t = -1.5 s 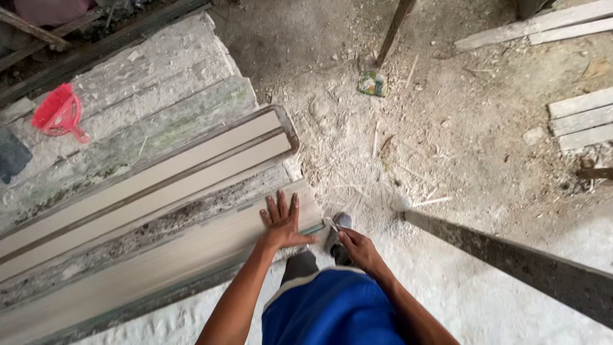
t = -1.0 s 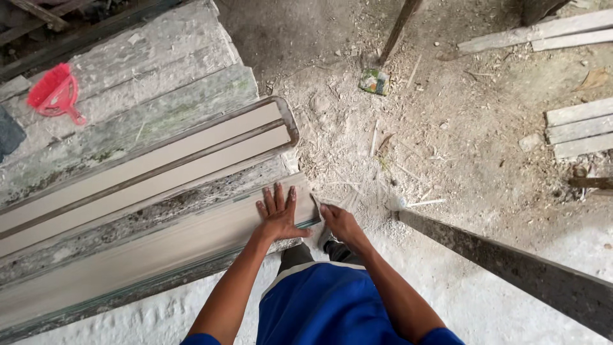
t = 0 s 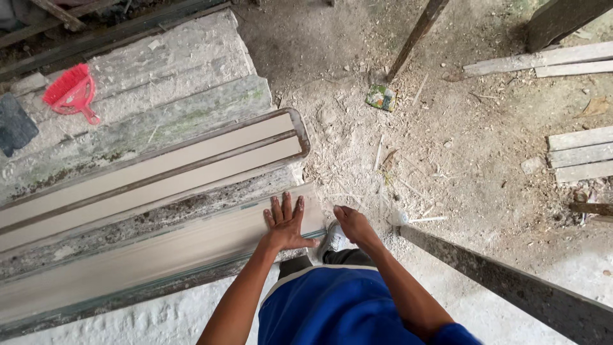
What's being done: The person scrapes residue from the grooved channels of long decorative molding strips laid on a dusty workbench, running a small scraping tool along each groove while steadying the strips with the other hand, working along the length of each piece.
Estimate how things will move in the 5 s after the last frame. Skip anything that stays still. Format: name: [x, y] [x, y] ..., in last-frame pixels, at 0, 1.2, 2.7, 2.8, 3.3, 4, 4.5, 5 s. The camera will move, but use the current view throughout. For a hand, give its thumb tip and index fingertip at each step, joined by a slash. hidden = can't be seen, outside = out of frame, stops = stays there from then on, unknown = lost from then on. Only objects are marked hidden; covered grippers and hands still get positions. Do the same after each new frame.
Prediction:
small metal scraper: [337, 212] [344, 226] [254, 187] [289, 177] [271, 180] [255, 187] [276, 174] [235, 188]
left hand: [317, 246]/[299, 198] [272, 242]/[247, 226] [248, 262]/[229, 229] [248, 263]/[229, 233] [241, 242]/[224, 227] [237, 242]/[220, 227] [231, 236]/[219, 222] [206, 239]/[176, 233]
right hand: [332, 207]/[333, 217] [342, 225]/[341, 221] [255, 190]/[259, 185] [292, 182]/[300, 180] [280, 181]/[284, 171] [263, 191]/[264, 184] [279, 180]/[270, 172] [232, 192]/[238, 186]

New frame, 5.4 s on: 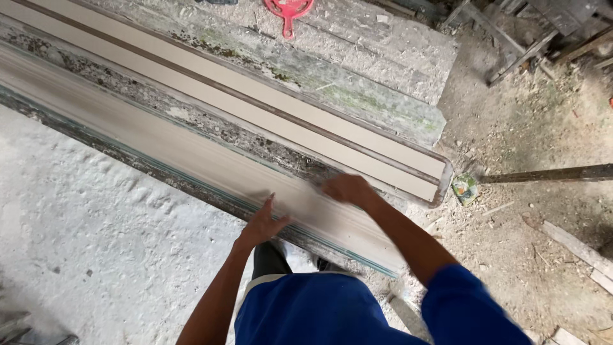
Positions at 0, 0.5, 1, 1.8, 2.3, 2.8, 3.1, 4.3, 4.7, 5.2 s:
small metal scraper: [322, 186] [289, 167] [241, 149] [228, 141] [448, 263] [335, 186] [269, 160] [280, 165] [192, 113] [173, 117]
left hand: [291, 217]/[271, 193] [244, 188]/[218, 158] [214, 196]/[207, 169] [215, 200]/[204, 171] [219, 196]/[200, 167] [198, 180]/[184, 157] [161, 160]/[141, 140] [131, 147]/[113, 130] [114, 145]/[118, 132] [60, 113]/[53, 97]
right hand: [324, 192]/[321, 187] [286, 171]/[290, 169] [241, 153]/[246, 153] [230, 147]/[236, 148] [446, 246]/[441, 241] [351, 196]/[335, 180] [284, 170]/[271, 158] [290, 173]/[283, 162] [196, 120]/[189, 116] [174, 119]/[170, 116]

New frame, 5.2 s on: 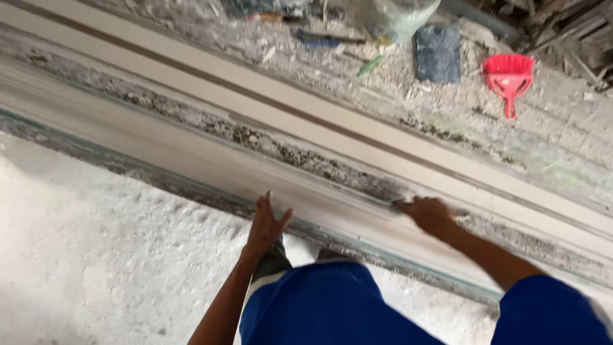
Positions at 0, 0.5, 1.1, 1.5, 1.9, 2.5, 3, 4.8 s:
small metal scraper: [400, 205] [315, 177] [420, 215] [306, 170] [392, 200] [211, 133] [290, 165] [253, 153]
left hand: [292, 213]/[266, 190] [296, 215]/[272, 184] [292, 207]/[265, 187] [289, 210]/[271, 185] [292, 209]/[265, 186] [247, 203]/[242, 189] [217, 181]/[192, 161] [135, 149]/[113, 133]
right hand: [406, 209]/[391, 202] [318, 192]/[314, 175] [426, 220]/[421, 208] [311, 177]/[304, 169] [390, 207]/[385, 195] [205, 136]/[205, 130] [286, 180]/[289, 167] [250, 159]/[254, 152]

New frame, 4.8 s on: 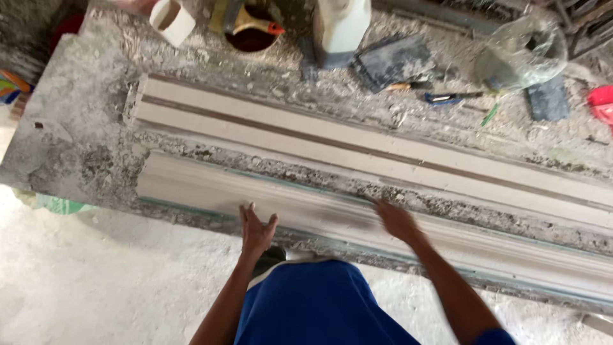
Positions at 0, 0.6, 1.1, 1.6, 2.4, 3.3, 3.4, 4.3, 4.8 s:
small metal scraper: [376, 203] [341, 192] [203, 155] [293, 177] [176, 148] [191, 146] [229, 153] [182, 146] [339, 185]
left hand: [277, 216]/[251, 203] [278, 225]/[277, 202] [269, 220]/[258, 205] [211, 194]/[176, 184] [199, 192]/[176, 183] [202, 200]/[184, 182] [203, 202]/[185, 183] [201, 205]/[181, 186] [188, 216]/[176, 210]
right hand: [378, 210]/[375, 202] [346, 198]/[341, 190] [201, 162]/[203, 157] [291, 183]/[287, 175] [179, 151]/[184, 147] [202, 151]/[201, 145] [227, 158]/[220, 149] [188, 155]/[187, 150] [335, 192]/[324, 178]

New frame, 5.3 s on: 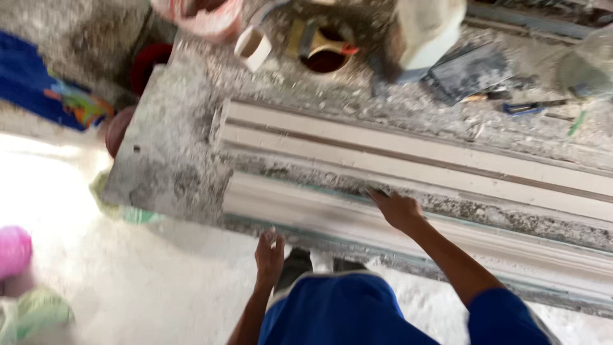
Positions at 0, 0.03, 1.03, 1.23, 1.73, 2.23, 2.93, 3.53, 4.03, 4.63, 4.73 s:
small metal scraper: [374, 193] [386, 195] [301, 185] [377, 204] [393, 191] [285, 169] [246, 156] [356, 191] [233, 158] [224, 186] [222, 215]
left hand: [280, 238]/[272, 232] [281, 237]/[272, 231] [288, 236]/[279, 228] [286, 241]/[279, 236] [290, 227]/[281, 220] [244, 195]/[238, 188] [226, 193]/[221, 188] [236, 196]/[232, 191] [218, 199]/[212, 195] [192, 184]/[192, 181] [192, 184]/[192, 181]
right hand: [378, 204]/[366, 190] [380, 203]/[367, 188] [311, 195]/[308, 190] [379, 210]/[375, 200] [396, 200]/[399, 190] [288, 178]/[291, 171] [242, 160]/[250, 155] [349, 194]/[352, 195] [239, 163]/[243, 160] [227, 200]/[229, 186] [222, 233]/[227, 212]

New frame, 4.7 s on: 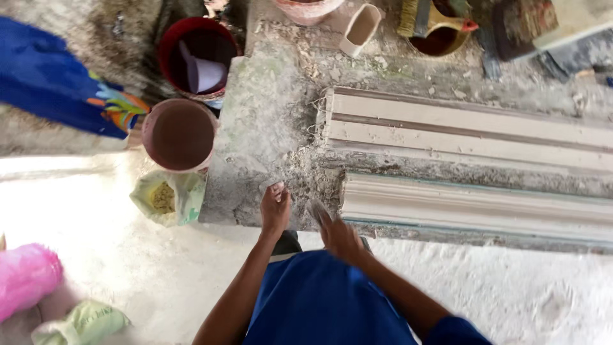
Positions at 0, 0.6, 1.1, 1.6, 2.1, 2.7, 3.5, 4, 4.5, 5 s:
small metal scraper: [318, 213] [322, 213] [333, 179] [319, 162] [301, 164] [301, 190] [208, 187] [215, 170] [213, 201] [314, 203]
left hand: [288, 187]/[281, 181] [304, 178]/[297, 169] [301, 181]/[295, 174] [295, 175]/[288, 168] [285, 179]/[277, 171] [273, 181]/[265, 173] [196, 198]/[188, 198] [201, 194]/[203, 196] [193, 195]/[203, 195] [178, 213]/[164, 214]
right hand: [323, 231]/[322, 210] [316, 204]/[327, 186] [319, 193]/[328, 178] [313, 181]/[317, 164] [305, 182]/[304, 173] [297, 205]/[298, 187] [213, 192]/[211, 183] [236, 186]/[228, 174] [223, 202]/[229, 199] [306, 216]/[307, 204]

